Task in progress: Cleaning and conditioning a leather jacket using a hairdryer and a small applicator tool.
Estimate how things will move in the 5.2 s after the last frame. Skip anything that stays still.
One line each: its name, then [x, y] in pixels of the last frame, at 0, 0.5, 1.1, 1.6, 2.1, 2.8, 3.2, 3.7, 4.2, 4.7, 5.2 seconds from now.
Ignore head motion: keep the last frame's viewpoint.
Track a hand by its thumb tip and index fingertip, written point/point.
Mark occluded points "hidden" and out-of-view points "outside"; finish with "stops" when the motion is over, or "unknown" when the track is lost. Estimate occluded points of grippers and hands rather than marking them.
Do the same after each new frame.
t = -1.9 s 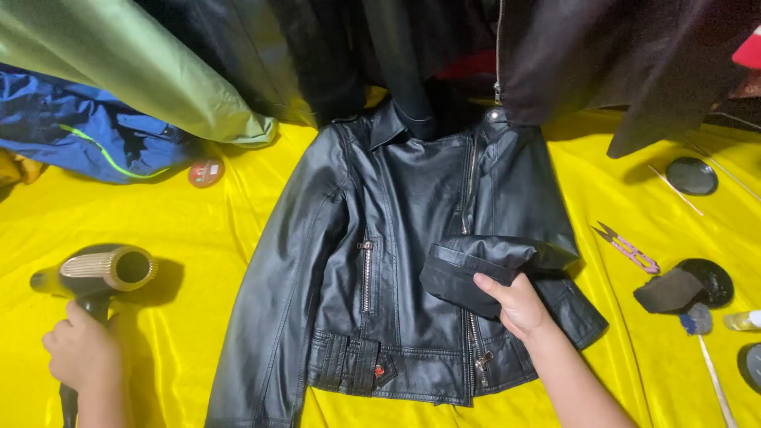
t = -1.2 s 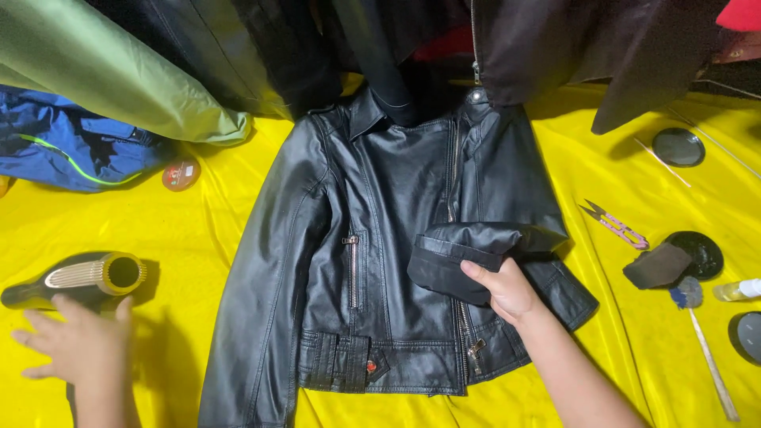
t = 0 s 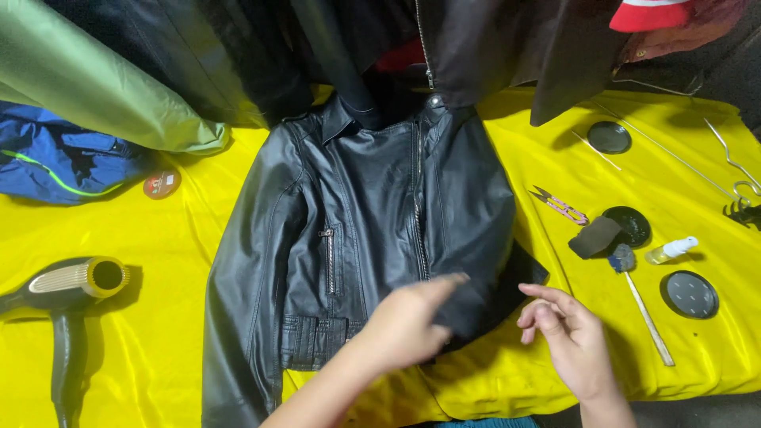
left hand: [438, 327]/[466, 277] [480, 353]/[489, 342] [465, 286]/[463, 249] [458, 272]/[467, 270] [479, 312]/[487, 273] [471, 379]/[486, 315] [479, 342]/[487, 340] [446, 342]/[441, 345] [470, 351]/[458, 338] [472, 347]/[458, 346] [440, 304]/[415, 336]
right hand: [539, 307]/[524, 289] [522, 419]/[537, 321] [507, 280]/[516, 258] [500, 272]/[503, 256] [581, 284]/[554, 278] [529, 359]/[555, 357] [566, 330]/[575, 351] [497, 375]/[523, 368] [537, 347]/[557, 367] [542, 343]/[565, 355] [491, 379]/[525, 383]

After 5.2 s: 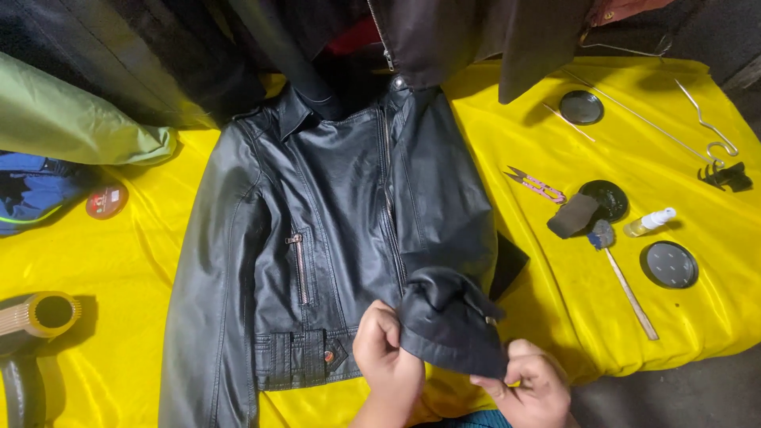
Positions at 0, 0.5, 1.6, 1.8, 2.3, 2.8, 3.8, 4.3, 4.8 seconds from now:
black leather jacket: [340, 241] [340, 239] [341, 242] [343, 242] [341, 242] [340, 242] [341, 243] [373, 236] [341, 253]
left hand: [415, 312]/[391, 350] [437, 344]/[422, 354] [459, 256]/[463, 250] [447, 235]/[451, 237] [486, 309]/[466, 249] [446, 286]/[435, 286] [470, 322]/[439, 266] [287, 398]/[278, 367] outside
right hand: [477, 381]/[511, 381] [479, 341]/[500, 295] [559, 358]/[538, 342] [534, 369]/[543, 307] [514, 275]/[518, 271] [509, 315]/[505, 309] [523, 314]/[528, 308] [574, 280]/[576, 258] [579, 310]/[549, 278]

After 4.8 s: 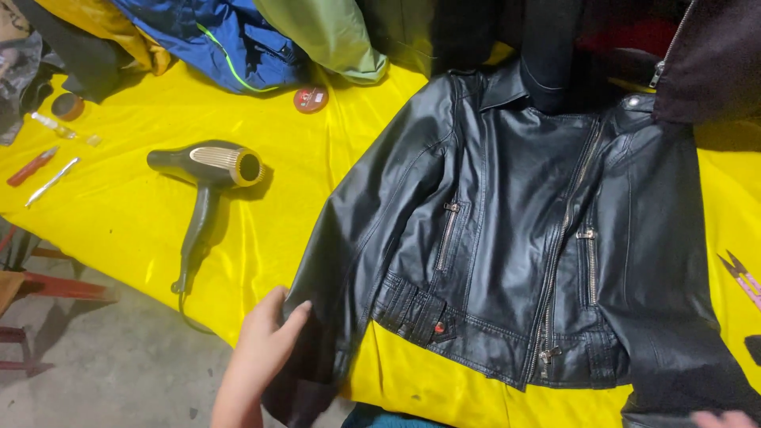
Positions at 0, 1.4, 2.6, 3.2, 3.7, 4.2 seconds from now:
black leather jacket: [511, 244] [539, 238] [536, 231] [537, 219] [531, 217] [533, 225]
left hand: [307, 303]/[299, 306] [505, 304]/[533, 300] [437, 167]/[443, 172] [390, 164]/[392, 172] [404, 112]/[424, 163] [458, 80]/[458, 91]
right hand: outside/[710, 392] [593, 314]/[583, 289] [579, 223]/[551, 252] [464, 118]/[440, 147] [508, 131]/[477, 150] [500, 164]/[506, 171]

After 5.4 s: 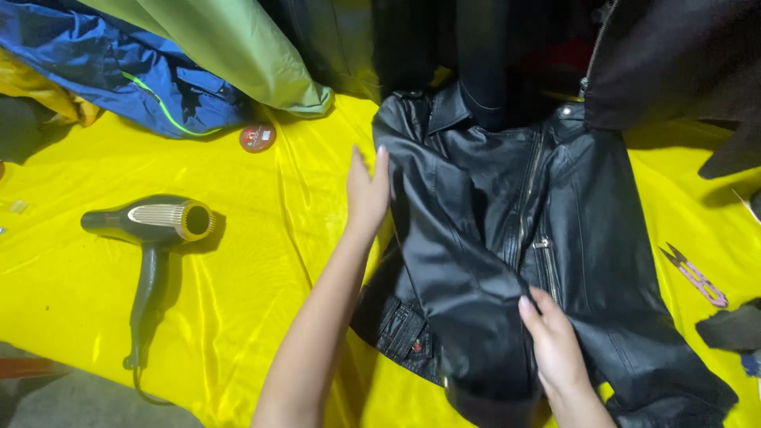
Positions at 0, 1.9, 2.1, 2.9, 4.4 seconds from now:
black leather jacket: [499, 250] [507, 257] [503, 249] [497, 249] [509, 262]
left hand: [382, 152]/[355, 148] [485, 214]/[465, 176] [478, 203]/[450, 164] [487, 304]/[491, 287] [479, 309]/[486, 313]

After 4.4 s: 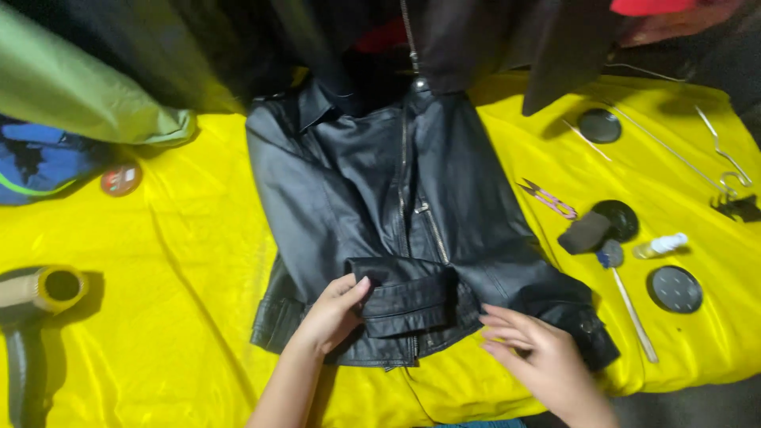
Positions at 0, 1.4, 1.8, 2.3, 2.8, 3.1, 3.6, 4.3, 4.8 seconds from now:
blue-tipped applicator stick: [624, 295] [632, 246] [632, 244] [649, 246] [466, 324] [416, 327] [454, 318] [462, 311] [452, 304]
left hand: [369, 282]/[380, 284] [371, 277]/[388, 280] [371, 277]/[386, 282] [370, 276]/[384, 279] [367, 272]/[382, 275] [373, 280]/[387, 281] [379, 287]/[387, 285] [382, 303]/[396, 288] [381, 295]/[394, 298]
right hand: [491, 344]/[489, 311] [633, 257]/[635, 250] [638, 255]/[637, 262] [643, 255]/[642, 250] [469, 345]/[465, 326] [418, 351]/[417, 322] [455, 339]/[453, 314] [463, 336]/[464, 311] [455, 329]/[454, 302]

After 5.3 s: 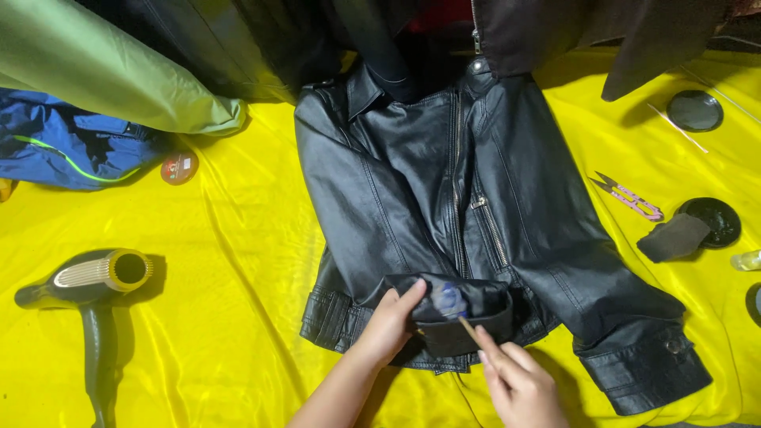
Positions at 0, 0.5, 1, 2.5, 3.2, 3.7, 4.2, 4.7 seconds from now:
blue-tipped applicator stick: [472, 333] [506, 328] [462, 320] [521, 302] [516, 319] [458, 364] [611, 331] [744, 265]
left hand: [423, 283]/[441, 289] [412, 293]/[424, 272] [371, 290]/[413, 262] [364, 269]/[404, 264] [413, 318]/[422, 273] [402, 336]/[419, 286] [406, 327]/[416, 282] [409, 314]/[410, 274]
right hand: [487, 362]/[480, 330] [520, 361]/[511, 329] [484, 350]/[470, 314] [529, 330]/[524, 303] [530, 343]/[523, 317] [487, 379]/[467, 357] [621, 356]/[625, 329] [747, 292]/[740, 259]

